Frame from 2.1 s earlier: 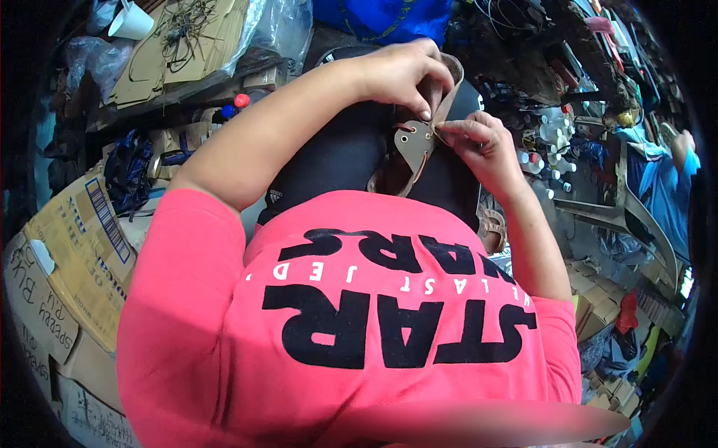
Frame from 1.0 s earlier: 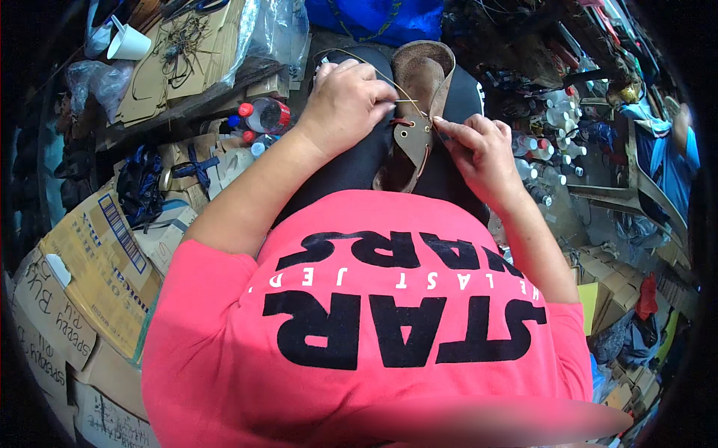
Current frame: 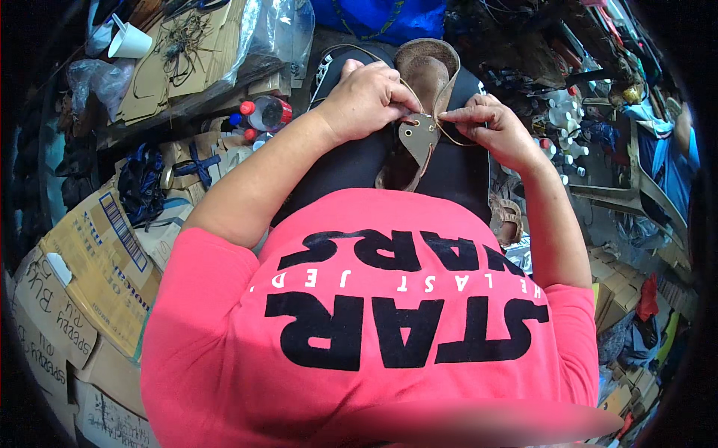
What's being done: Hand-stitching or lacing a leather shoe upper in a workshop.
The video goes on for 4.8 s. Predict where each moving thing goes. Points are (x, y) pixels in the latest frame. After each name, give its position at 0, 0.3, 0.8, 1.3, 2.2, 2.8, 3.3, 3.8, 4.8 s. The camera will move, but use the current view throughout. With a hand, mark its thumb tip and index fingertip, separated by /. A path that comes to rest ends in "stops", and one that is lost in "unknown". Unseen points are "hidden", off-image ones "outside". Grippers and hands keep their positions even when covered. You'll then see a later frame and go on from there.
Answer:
brown leather shoe upper: (422, 115) (420, 116) (418, 115) (417, 114) (420, 114) (417, 116) (416, 115) (394, 113) (419, 113)
tan stitching thread with needles: (435, 120) (435, 119) (434, 118) (433, 118) (439, 119) (443, 121) (438, 117) (410, 112) (442, 121)
left hand: (401, 113)/(412, 110) (401, 112)/(417, 111) (404, 111)/(413, 108) (399, 114)/(412, 106) (407, 110)/(407, 105) (398, 110)/(407, 109) (401, 111)/(408, 109) (308, 103)/(314, 105) (62, 101)/(56, 100)
right hand: (465, 131)/(444, 116) (466, 133)/(445, 116) (455, 133)/(443, 109) (449, 134)/(441, 108) (460, 137)/(469, 133) (489, 133)/(494, 132) (473, 112)/(475, 105) (523, 131)/(520, 128) (612, 224)/(616, 219)

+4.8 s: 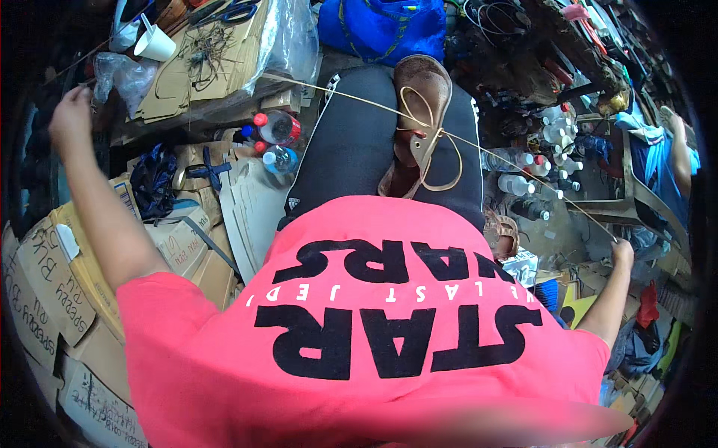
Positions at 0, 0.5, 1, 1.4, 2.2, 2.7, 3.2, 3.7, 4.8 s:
tan stitching thread with needles: (438, 131) (437, 131) (434, 132) (443, 132) (436, 131) (433, 132) (427, 118) (432, 131) (438, 130)
left hand: (88, 87)/(80, 86) (357, 101)/(347, 106) (278, 57)/(269, 31) (423, 129)/(421, 107) (429, 125)/(428, 122) (417, 132)/(433, 128) (417, 116)/(427, 107) (379, 93)/(385, 78) (312, 67)/(316, 77)
right hand: (607, 233)/(611, 228) (466, 143)/(474, 137) (538, 165)/(537, 152) (462, 130)/(458, 123) (450, 139)/(445, 130) (454, 137)/(445, 134) (442, 131)/(436, 129) (448, 154)/(457, 145) (518, 147)/(507, 154)

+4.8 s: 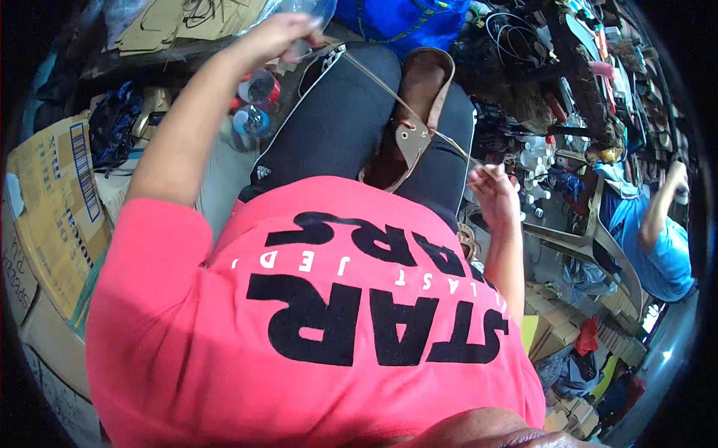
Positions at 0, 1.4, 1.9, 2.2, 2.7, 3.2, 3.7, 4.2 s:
brown leather shoe upper: (417, 121) (421, 137) stops
tan stitching thread with needles: (431, 130) (441, 151) (436, 150) (441, 155) (439, 152) (438, 150) stops
left hand: (322, 31)/(321, 43) (442, 124)/(452, 99) (444, 135)/(457, 109) (442, 129)/(456, 108) (436, 126)/(449, 121) (435, 129)/(451, 123) stops
right hand: (502, 167)/(488, 170) (444, 126)/(458, 116) (449, 171)/(457, 169) (475, 188)/(485, 196) (466, 170)/(458, 153) (459, 171)/(453, 154) (461, 166)/(452, 149) (457, 158)/(448, 142)

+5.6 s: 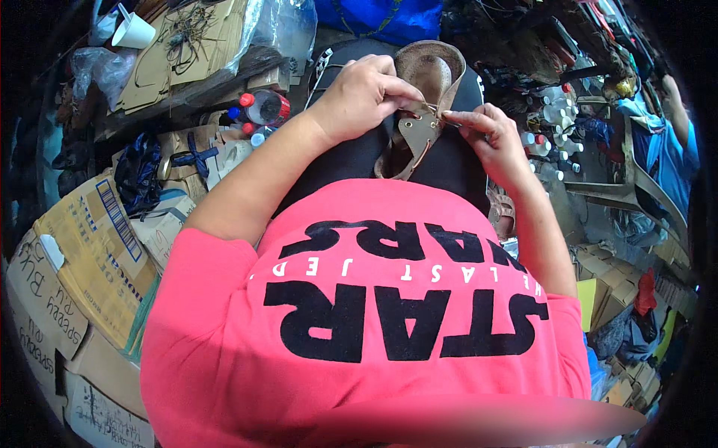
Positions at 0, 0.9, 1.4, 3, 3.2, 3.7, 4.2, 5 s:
brown leather shoe upper: (424, 110) (426, 112) (423, 109) (419, 111) (414, 109) (419, 107) (419, 107) (388, 109)
tan stitching thread with needles: (438, 113) (440, 115) (439, 114) (443, 112) (429, 111) (441, 115) (439, 111) (408, 102)
left hand: (403, 102)/(418, 97) (406, 102)/(420, 102) (410, 106)/(424, 100) (419, 105)/(415, 100) (397, 101)/(397, 99) (383, 46)/(393, 57) (107, 68)/(103, 65) (333, 77)/(321, 86)
right hand: (468, 134)/(451, 116) (466, 124)/(450, 113) (459, 131)/(447, 110) (476, 116)/(478, 109) (462, 117)/(458, 113) (534, 66)/(516, 64) (591, 193)/(592, 185) (510, 143)/(511, 148)

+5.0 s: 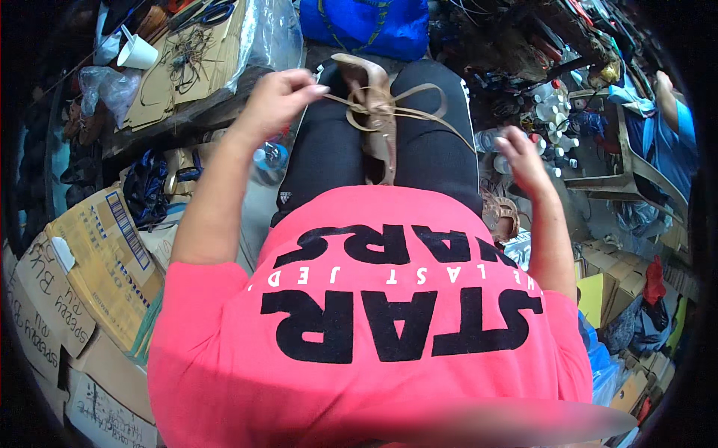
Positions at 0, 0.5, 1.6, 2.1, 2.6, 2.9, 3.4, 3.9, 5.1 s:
brown leather shoe upper: (378, 118) (392, 113) (412, 117) (412, 118) (413, 118) (414, 120) (412, 119) stops
tan stitching thread with needles: (395, 110) (408, 111) (436, 120) (431, 116) (424, 116) (423, 120) (421, 113) (420, 114) (434, 116)
left hand: (324, 91)/(314, 100) (311, 89)/(305, 95) (426, 103)/(425, 78) (427, 113)/(422, 104) (416, 112)/(424, 108) (409, 114)/(424, 107) (414, 99)/(425, 76) (321, 68)/(307, 89) unknown
right hand: (500, 142)/(502, 147) (455, 132)/(460, 129) (484, 118)/(480, 109) (449, 115)/(446, 108) (443, 126)/(435, 117) (443, 121)/(438, 119) (432, 116)/(429, 109) (504, 99)/(494, 106) (501, 146)/(501, 135)

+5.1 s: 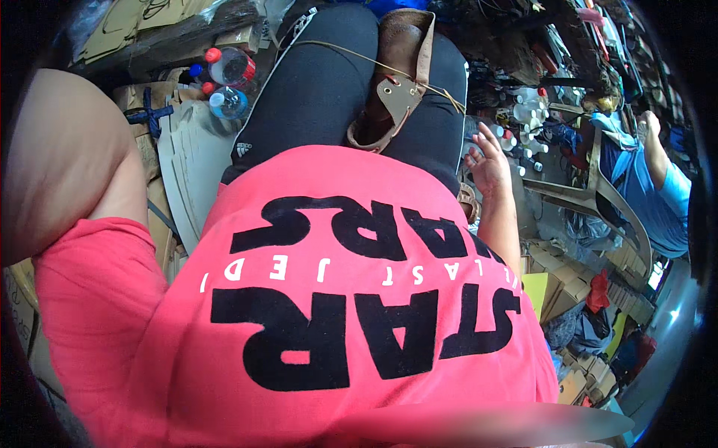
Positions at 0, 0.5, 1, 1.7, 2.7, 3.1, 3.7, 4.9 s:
brown leather shoe upper: (401, 81) (401, 81) (397, 81) (439, 63) (416, 68) (406, 65) (409, 65) (400, 72)
right hand: (481, 135)/(481, 124) (480, 131)/(480, 120) (420, 49)/(428, 27) (457, 75)/(459, 79) (441, 59)/(445, 60) (426, 65)/(440, 57) (429, 59)/(444, 55) (452, 103)/(443, 86)

